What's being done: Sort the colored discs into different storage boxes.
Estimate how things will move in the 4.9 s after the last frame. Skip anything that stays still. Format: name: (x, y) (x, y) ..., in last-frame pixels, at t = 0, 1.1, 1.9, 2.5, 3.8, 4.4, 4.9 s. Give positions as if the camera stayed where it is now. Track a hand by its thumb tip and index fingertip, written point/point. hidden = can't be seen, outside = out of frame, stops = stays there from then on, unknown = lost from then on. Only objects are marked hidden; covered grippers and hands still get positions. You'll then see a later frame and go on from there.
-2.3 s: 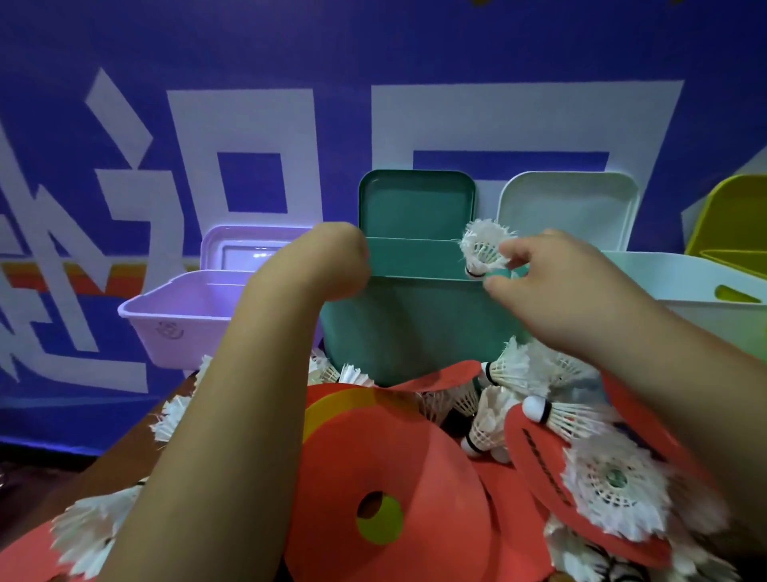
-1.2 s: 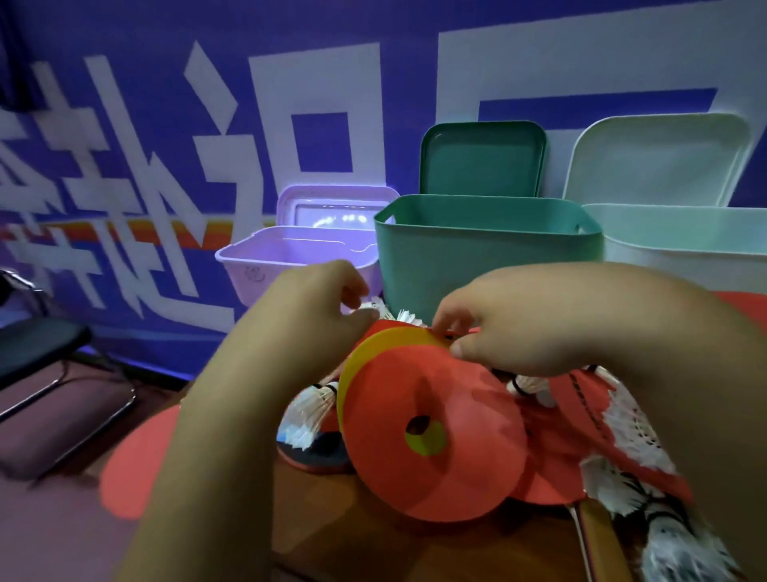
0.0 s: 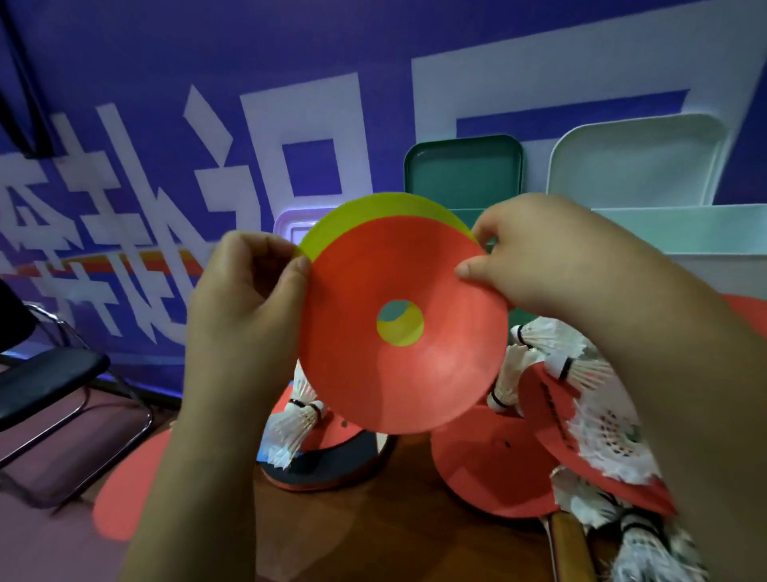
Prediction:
red saucer cone: (403, 324) (685, 225) hidden hidden hidden hidden hidden
yellow-green saucer cone: (381, 208) (546, 197) hidden hidden hidden hidden hidden
red saucer cone: (749, 311) (749, 311) (749, 311) outside hidden hidden hidden
flat red disc: hidden outside outside outside outside (622, 175) (314, 212)
left hand: (301, 259)/(294, 254) (506, 203)/(514, 209) (679, 289)/(637, 277) (649, 278)/(655, 287) (628, 238)/(643, 219) (553, 172)/(552, 155) (276, 206)/(273, 201)
right hand: (454, 270)/(478, 271) (755, 179)/(747, 198) outside outside outside (728, 220)/(717, 170) (447, 245)/(431, 240)

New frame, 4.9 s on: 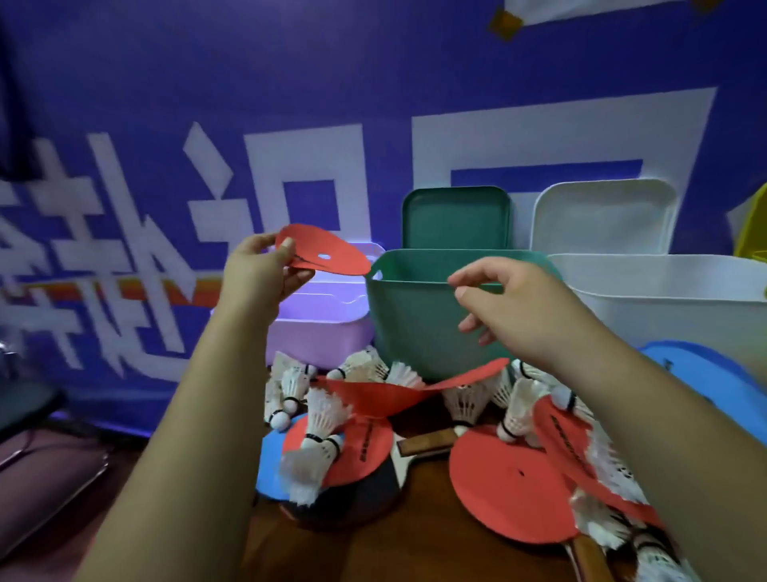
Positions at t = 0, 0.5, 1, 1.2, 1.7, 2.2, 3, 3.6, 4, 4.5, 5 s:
white feather shuttlecock: hidden (220, 467) (220, 467) (208, 478) (224, 439) (415, 321) hidden hidden hidden hidden hidden
white feather shuttlecock: (309, 468) (309, 468) (309, 468) (298, 470) (325, 452) (474, 369) (565, 308) hidden hidden hidden hidden
white feather shuttlecock: (573, 403) (573, 403) (573, 403) (573, 403) (573, 403) (573, 403) (573, 403) (573, 403) (573, 403) (604, 410) (579, 366)
white feather shuttlecock: (615, 466) (615, 466) (615, 466) (615, 466) (615, 466) (615, 466) (615, 466) (615, 466) (615, 466) (615, 466) (638, 439)
left hand: (290, 245)/(285, 240) (253, 301)/(257, 299) (217, 384)/(219, 394) (232, 450)/(209, 436) (256, 440)/(214, 410) (437, 326)/(400, 299) (450, 268)/(429, 243) (466, 261)/(454, 263) (556, 331)/(555, 320) (585, 413)/(623, 396) (574, 374)/(579, 352)
right hand: (465, 289)/(450, 284) (427, 303)/(415, 309) (305, 434)/(292, 417) (283, 471)/(290, 437) (350, 436)/(340, 429) (511, 376)/(493, 356) (609, 322)/(601, 298) (570, 269)/(565, 257) (620, 335)/(611, 346) (650, 420)/(649, 429) (655, 407)/(662, 425)

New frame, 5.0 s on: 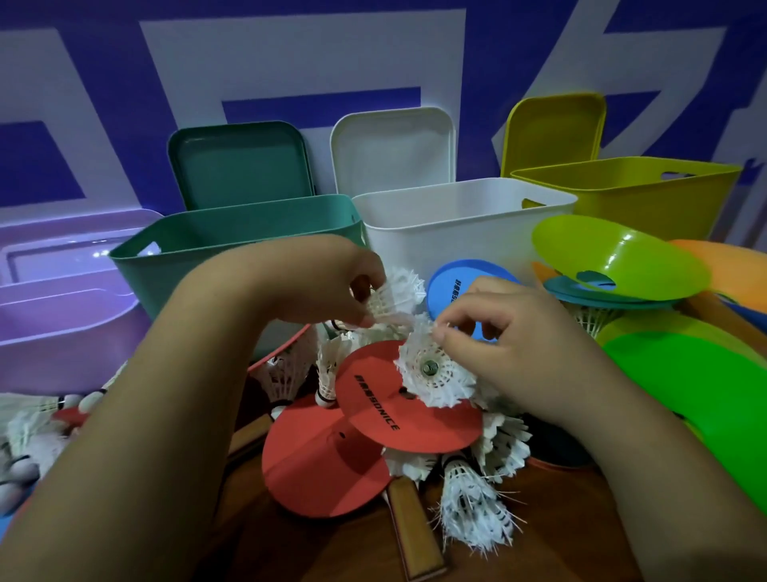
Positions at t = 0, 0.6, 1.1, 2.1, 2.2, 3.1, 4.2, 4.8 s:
white feather shuttlecock: (381, 307) (247, 180) hidden hidden hidden hidden hidden hidden
white feather shuttlecock: (435, 366) (376, 243) (329, 169) hidden hidden hidden hidden hidden
yellow-green saucer cone: (618, 258) (618, 258) (618, 258) (618, 258) (618, 258) (637, 243) (761, 268) (664, 214)
green saucer cone: (695, 396) (695, 396) (695, 396) (695, 396) (695, 396) (695, 396) outside (604, 265)
left hand: (374, 318)/(377, 293) (259, 197)/(239, 189) (243, 204)/(248, 216) (494, 316)/(499, 304) (498, 323)/(503, 311) (517, 325)/(527, 321) (647, 380)/(691, 372) (525, 241)/(532, 228)
right hand: (440, 333)/(446, 348) (400, 225)/(391, 234) (356, 163)/(343, 170) (568, 279)/(554, 277) (599, 289)/(584, 275) (669, 275)/(653, 270) outside (710, 259)/(691, 247)

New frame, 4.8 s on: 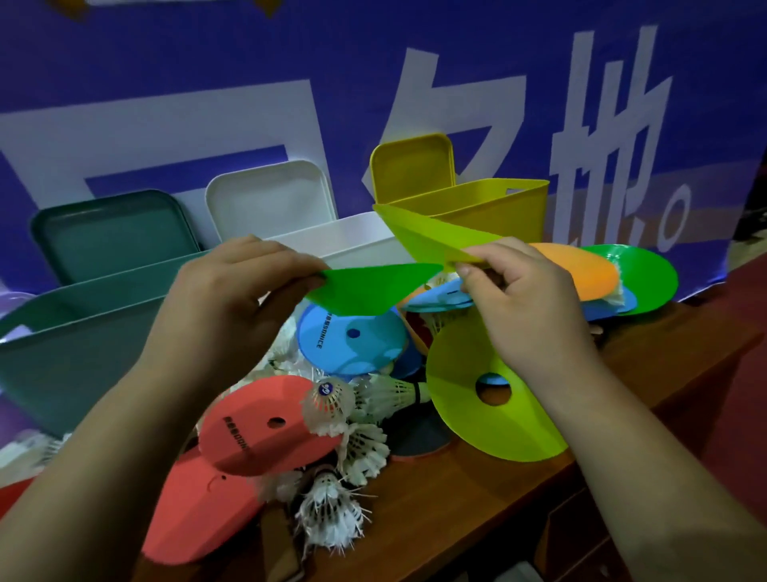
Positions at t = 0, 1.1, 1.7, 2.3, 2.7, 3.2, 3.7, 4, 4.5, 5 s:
yellow-green saucer cone: (437, 238) (332, 234) hidden hidden hidden hidden hidden hidden hidden hidden
green saucer cone: (372, 288) (290, 259) hidden hidden hidden hidden hidden hidden hidden hidden
flat blue disc: (352, 335) (352, 335) (352, 335) (338, 337) (339, 303) (361, 276) (354, 213) (369, 193) (188, 253) outside
blue saucer cone: (344, 296) (344, 296) (344, 296) (344, 296) (344, 296) (336, 329) (282, 218) (285, 213) (239, 248) (177, 294)
left hand: (309, 280)/(319, 267) (294, 273)/(269, 289) (285, 282)/(283, 260) (279, 356)/(286, 344) (287, 360)/(310, 347) (297, 326)/(315, 324) (245, 240)/(251, 234) (258, 240)/(261, 220) (109, 325)/(127, 327) outside
right hand: (466, 268)/(455, 260) (347, 245)/(339, 238) (353, 272)/(343, 255) (346, 372)/(345, 350) (358, 280)/(352, 284) (407, 235)/(391, 234) (400, 217)/(391, 209) (418, 204)/(411, 191) (237, 242)/(227, 238) outside

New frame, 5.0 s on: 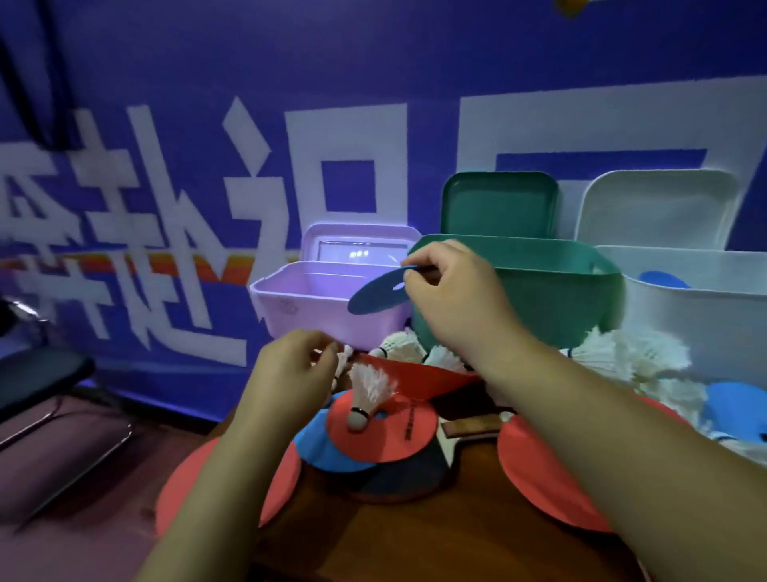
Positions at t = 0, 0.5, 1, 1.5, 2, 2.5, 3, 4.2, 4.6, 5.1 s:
flat blue disc: (386, 289) (340, 269) (341, 296) hidden hidden hidden hidden hidden hidden hidden
white feather shuttlecock: (368, 395) (368, 395) (368, 395) (368, 395) (353, 395) (345, 386) (349, 339) (454, 269) (506, 247) hidden
left hand: (330, 348)/(341, 354) (312, 365)/(323, 365) (310, 370)/(315, 376) (302, 383)/(298, 367) (307, 378)/(297, 368) (304, 360)/(303, 355) (312, 365)/(288, 379) (412, 234)/(414, 250) (416, 243)/(410, 259) (371, 244)/(362, 260)
right hand: (417, 275)/(405, 270) (352, 238)/(345, 235) (366, 272)/(340, 264) (366, 336)/(354, 342) (354, 384)/(364, 365) (353, 367)/(358, 368) (374, 330)/(375, 331) (471, 280)/(465, 279) (529, 252)/(519, 234) (443, 305)/(427, 304)

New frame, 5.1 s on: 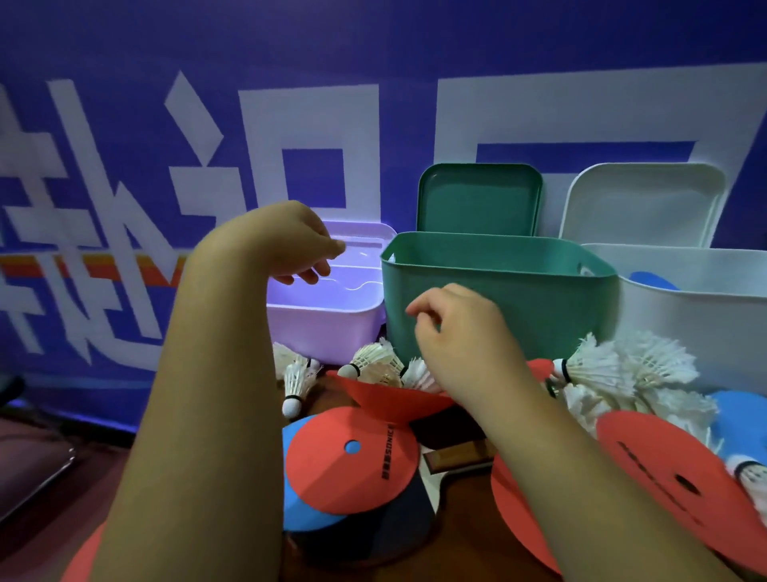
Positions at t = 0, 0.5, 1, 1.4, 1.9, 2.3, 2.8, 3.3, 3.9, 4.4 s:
white feather shuttlecock: (292, 359) (292, 359) (311, 373) (313, 325) (377, 258) (431, 255) hidden hidden hidden hidden
white feather shuttlecock: (383, 374) (383, 374) (383, 374) (391, 377) (413, 339) (419, 323) (477, 247) hidden hidden hidden
white feather shuttlecock: (369, 359) (369, 359) (369, 359) (369, 359) (369, 359) (369, 359) (369, 359) (369, 359) (380, 365) (388, 362)
left hand: (341, 244)/(331, 262) (313, 368)/(300, 355) (310, 372)/(297, 371) (306, 318)/(296, 327) (366, 267)/(354, 268) (400, 243)/(408, 238) (381, 232)/(386, 246) (398, 302)/(401, 306) (381, 358)/(378, 341) (372, 348)/(376, 329)
right hand: (428, 316)/(408, 314) (398, 371)/(392, 367) (417, 380)/(407, 388) (414, 389)/(410, 389) (447, 330)/(442, 325) (449, 333)/(434, 326) (499, 265)/(492, 248) (537, 290)/(528, 270) (442, 353)/(443, 347) (425, 372)/(431, 374)

